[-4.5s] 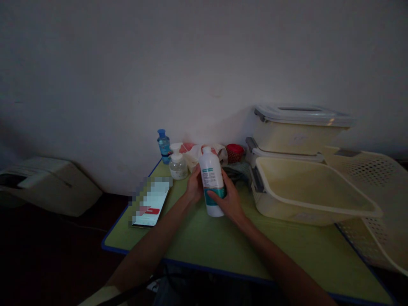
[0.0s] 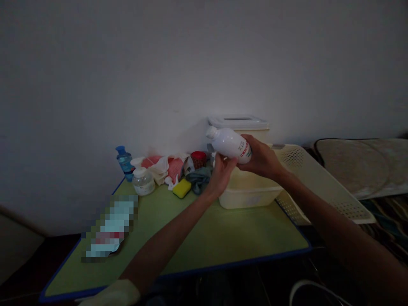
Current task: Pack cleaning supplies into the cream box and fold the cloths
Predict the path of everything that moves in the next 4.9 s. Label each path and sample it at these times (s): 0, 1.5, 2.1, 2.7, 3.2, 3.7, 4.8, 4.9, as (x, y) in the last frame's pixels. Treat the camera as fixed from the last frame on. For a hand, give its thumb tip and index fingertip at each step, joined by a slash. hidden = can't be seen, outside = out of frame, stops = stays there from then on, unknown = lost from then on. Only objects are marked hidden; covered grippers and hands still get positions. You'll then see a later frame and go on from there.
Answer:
white bottle with teal label: (232, 145) (242, 184) (243, 185) (243, 185) (242, 185) (248, 184) stops
yellow sponge: (182, 188) (182, 188) (182, 188) (182, 188) (182, 188) (182, 188) (188, 193) (188, 194)
right hand: (238, 163)/(238, 139) (251, 196)/(235, 179) (253, 195)/(237, 180) (253, 194)/(239, 182) (254, 194)/(239, 182) (245, 182)/(235, 172) (198, 191)/(190, 183) (198, 191)/(190, 184)

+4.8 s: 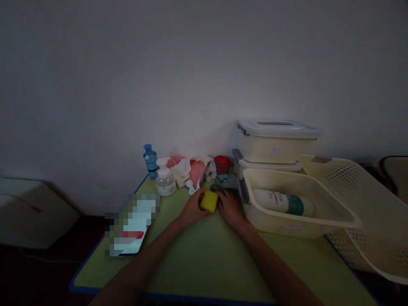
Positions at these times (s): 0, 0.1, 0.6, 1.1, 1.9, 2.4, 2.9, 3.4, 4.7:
yellow sponge: (209, 201) (210, 203) (206, 200) (207, 192) (209, 192) (207, 194) (207, 193) (206, 193) (191, 172)
open cream plastic box: (292, 204) (292, 204) (292, 204) (292, 204) (292, 204) (292, 204) (292, 204) (290, 205) (258, 223)
left hand: (209, 212)/(208, 190) (209, 212)/(204, 187) (208, 207)/(203, 195) (208, 202)/(198, 183) (205, 200)/(206, 186) (209, 202)/(205, 188) (208, 202)/(204, 187) (209, 202)/(204, 188) (196, 179)/(184, 170)
right hand: (220, 201)/(212, 190) (220, 201)/(212, 191) (217, 201)/(209, 188) (218, 197)/(214, 186) (213, 199)/(216, 191) (213, 202)/(213, 191) (223, 218)/(214, 215) (301, 221)/(312, 221) (268, 254)/(276, 257)

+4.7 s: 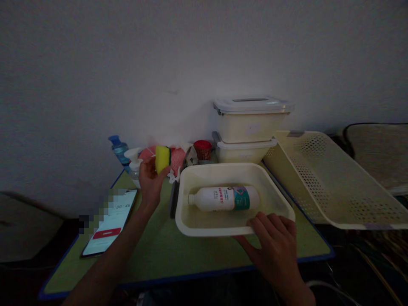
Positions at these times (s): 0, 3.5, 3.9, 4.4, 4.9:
yellow sponge: (163, 159) (251, 217) stops
open cream plastic box: (231, 200) (234, 201) (233, 199) (247, 185) (254, 177)
left hand: (169, 166)/(156, 158) (189, 220)/(207, 203) (193, 241)/(204, 207) (219, 213)/(216, 194) (233, 196)/(223, 186)
right hand: (238, 227)/(246, 228) (267, 168)/(260, 170) (265, 175)/(260, 169) (289, 157)/(273, 153) (298, 158)/(286, 153)

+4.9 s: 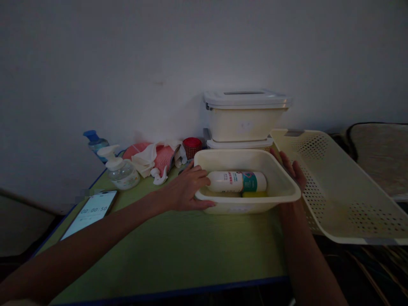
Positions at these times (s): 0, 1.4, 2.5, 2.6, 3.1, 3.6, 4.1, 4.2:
white and pink cloth: (154, 160) (154, 160) (139, 162) (133, 163) (127, 162) (78, 170) stops
left hand: (215, 204)/(208, 190) (183, 180)/(181, 159) (150, 178)/(146, 169) (148, 176)/(145, 172) (158, 184)/(160, 166) (146, 180)/(145, 166) (155, 184)/(159, 172) (156, 184)/(161, 174)
right hand: (295, 160)/(282, 154) (282, 179)/(279, 171) (163, 206)/(158, 203) (164, 206)/(158, 203) (164, 206)/(158, 203) (163, 206)/(158, 202) (168, 200)/(163, 197) (174, 195)/(169, 191)

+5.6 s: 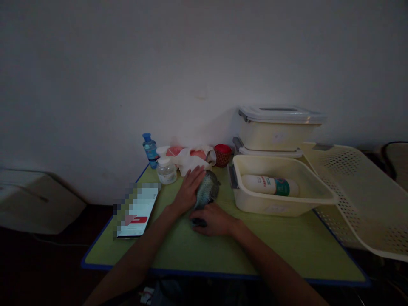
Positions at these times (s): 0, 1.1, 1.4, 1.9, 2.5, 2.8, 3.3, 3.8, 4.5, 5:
gray-green cloth: (207, 194) (226, 203) (218, 193) (206, 180) (186, 195) (188, 212) (193, 222) (193, 230) (196, 227) (196, 228)
left hand: (196, 187)/(207, 174) (195, 175)/(194, 171) (178, 164)/(174, 159) (149, 137)/(153, 140) (125, 149)/(132, 148) (82, 146)/(84, 141) (165, 171)/(167, 171) (157, 208)/(164, 209) (153, 235)/(162, 233) (154, 241)/(162, 235)
right hand: (195, 228)/(191, 221) (233, 176)/(230, 171) (245, 166)/(253, 168) (267, 145)/(266, 149) (258, 159)/(259, 163) (298, 150)/(296, 155) (232, 179)/(228, 180) (238, 227)/(227, 225) (241, 248)/(232, 250) (239, 256)/(233, 252)

